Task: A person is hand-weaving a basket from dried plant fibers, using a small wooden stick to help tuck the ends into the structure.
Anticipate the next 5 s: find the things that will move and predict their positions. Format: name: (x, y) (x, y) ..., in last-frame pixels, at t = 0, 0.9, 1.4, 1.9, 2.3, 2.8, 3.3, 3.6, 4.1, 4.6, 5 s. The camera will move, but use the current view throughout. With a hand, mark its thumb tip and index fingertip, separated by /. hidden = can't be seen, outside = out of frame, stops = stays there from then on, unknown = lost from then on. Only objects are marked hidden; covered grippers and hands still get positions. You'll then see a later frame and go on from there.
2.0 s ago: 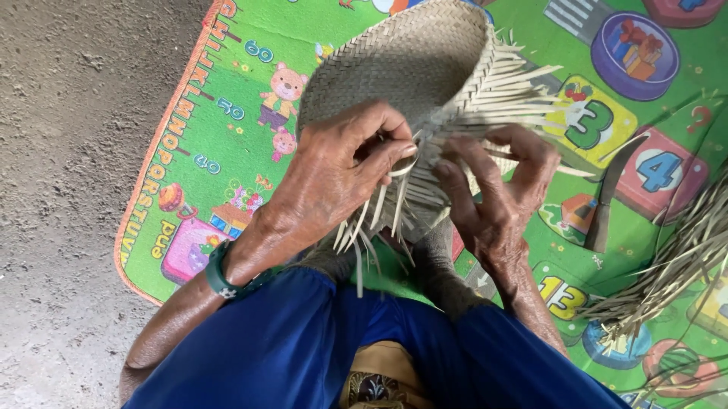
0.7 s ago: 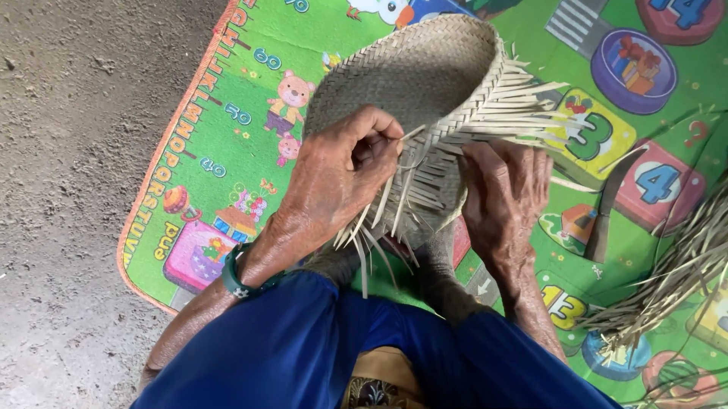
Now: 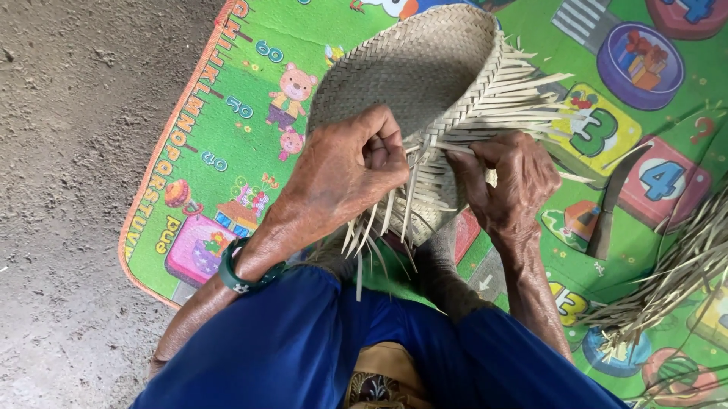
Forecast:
small pale wooden stick: (512, 161) (521, 163) (516, 160) (521, 160) (492, 157) (487, 159) (509, 161) (510, 173) (493, 174) (516, 158) (528, 156)
left hand: (392, 164)/(389, 162) (406, 151)/(402, 155) (414, 141)/(398, 151) (435, 144)/(413, 145) (389, 121)/(382, 139) (403, 111)/(398, 117) (442, 143)/(398, 146) (447, 158)/(433, 171) (419, 173)/(418, 165) (462, 158)/(438, 167) (437, 164)/(417, 161)
right hand: (454, 146)/(481, 156) (451, 147)/(492, 157) (449, 146)/(486, 155) (453, 149)/(498, 155) (443, 145)/(486, 162) (441, 147)/(482, 164) (477, 148)/(478, 151) (466, 173)/(472, 167) (469, 178)/(470, 176) (491, 163)/(496, 170) (504, 163)/(508, 169)

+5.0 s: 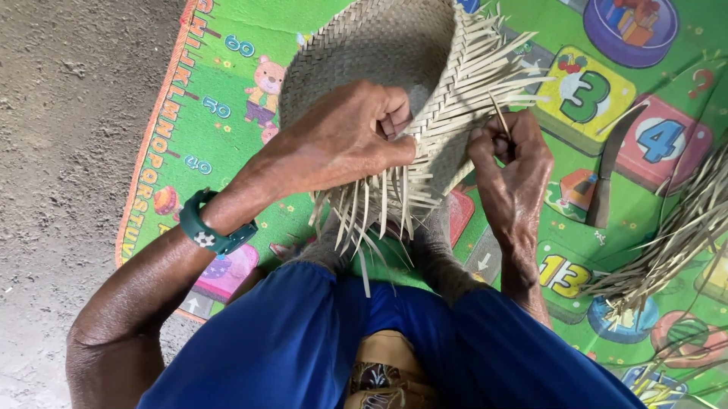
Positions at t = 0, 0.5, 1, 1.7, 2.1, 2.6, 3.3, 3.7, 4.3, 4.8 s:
small pale wooden stick: (506, 131) (511, 138) (516, 146) (510, 148) (517, 146) (527, 147) (523, 132) (516, 123) (513, 129) (503, 135)
left hand: (407, 149)/(385, 148) (409, 134)/(387, 136) (420, 106)/(368, 125) (424, 107)/(370, 131) (417, 129)/(391, 143) (394, 127)/(396, 130) (401, 125)/(404, 128) (410, 111)/(411, 116) (410, 112)/(415, 117) (403, 113)/(410, 123)
right hand: (482, 140)/(486, 146) (593, 116)/(585, 119) (467, 134)/(455, 128) (460, 138)/(446, 135) (470, 132)/(452, 131) (483, 129)/(448, 124) (472, 126)/(454, 120) (466, 112)/(448, 111) (461, 116)/(445, 109) (454, 118)/(437, 113)

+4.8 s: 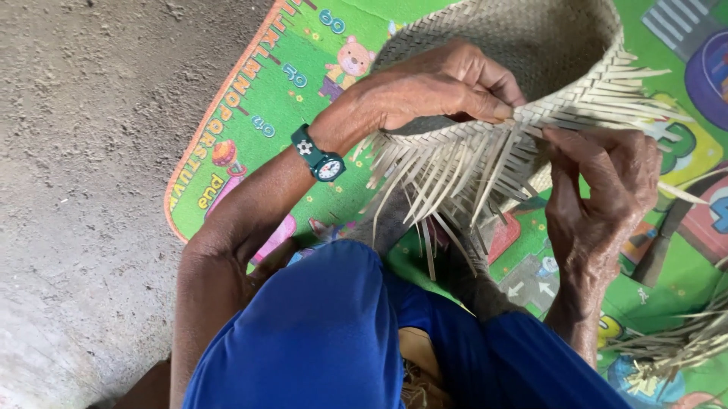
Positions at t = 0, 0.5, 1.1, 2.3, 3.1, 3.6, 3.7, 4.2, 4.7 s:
woven plant-fiber basket: (498, 100) (488, 98) (479, 93) (474, 94) (496, 90) (515, 91) (512, 90) (502, 97) (502, 95)
small pale wooden stick: (614, 165) (602, 164) (593, 155) (586, 151) (600, 152) (594, 156) stops
left hand: (516, 120)/(516, 131) (497, 111)/(505, 117) (477, 103)/(498, 108) (464, 123)/(502, 103) (511, 97)/(502, 86) (493, 131)/(491, 116) (479, 146)/(487, 131) (518, 100)/(513, 91) (518, 124)/(511, 106)
right hand: (559, 137)/(548, 127) (549, 132)/(550, 132) (544, 124)/(539, 120) (536, 123)/(530, 119) (543, 125)/(546, 119) (546, 131)/(550, 123) (547, 129)/(550, 121) stops

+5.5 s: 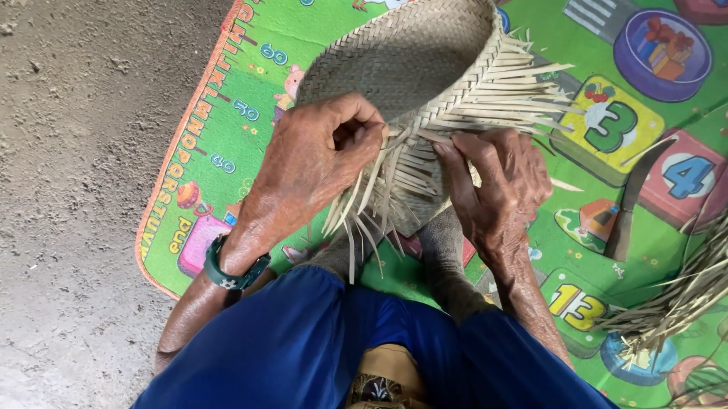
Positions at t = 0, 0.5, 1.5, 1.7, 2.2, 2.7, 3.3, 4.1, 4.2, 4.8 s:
woven plant-fiber basket: (409, 111) (407, 114) (411, 116) (411, 115) (412, 113) (411, 113) (410, 114) (411, 120) (413, 120) (416, 125)
small pale wooden stick: (500, 162) (497, 167) (502, 167) (504, 166) (505, 165) (505, 164) (505, 165) (484, 178) (481, 176) (471, 182)
left hand: (376, 134)/(371, 153) (367, 135)/(368, 138) (388, 134)/(378, 146) (398, 130)/(389, 140) (377, 140)/(376, 142) (376, 147)/(375, 151) (405, 131)/(396, 147) (419, 144)/(388, 162) (424, 147)/(385, 151) (433, 144)/(406, 162)
right hand: (439, 137)/(455, 145) (435, 142)/(469, 161) (428, 147)/(482, 167) (427, 146)/(481, 166) (428, 149)/(486, 165) (425, 148)/(485, 166) (424, 151)/(482, 163) (440, 167)/(450, 161) (440, 167)/(449, 162) (452, 159)/(452, 160)

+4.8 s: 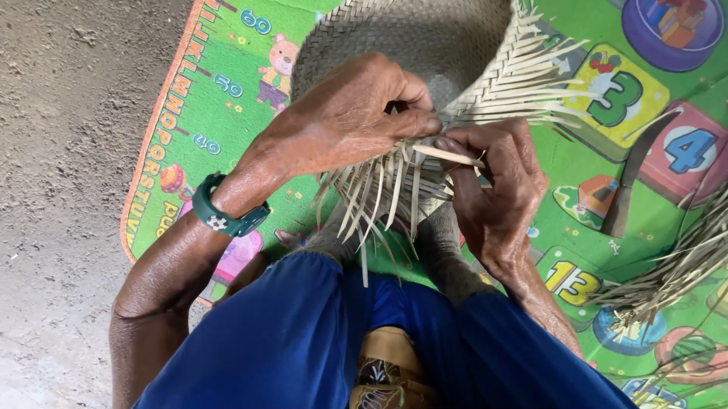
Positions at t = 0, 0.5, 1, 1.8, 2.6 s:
woven plant-fiber basket: (412, 100) (408, 97) (407, 98) (407, 94) (397, 95)
small pale wooden stick: (472, 162) (506, 153) (500, 150) (494, 141) (489, 134)
left hand: (431, 121)/(401, 142) (425, 123)/(397, 142) (427, 143)/(429, 103) (402, 104)/(409, 104) (413, 110)/(381, 119)
right hand: (451, 137)/(451, 139) (490, 156)/(494, 156) (489, 154)/(486, 145) (480, 146)/(477, 136) (475, 142)/(479, 129)

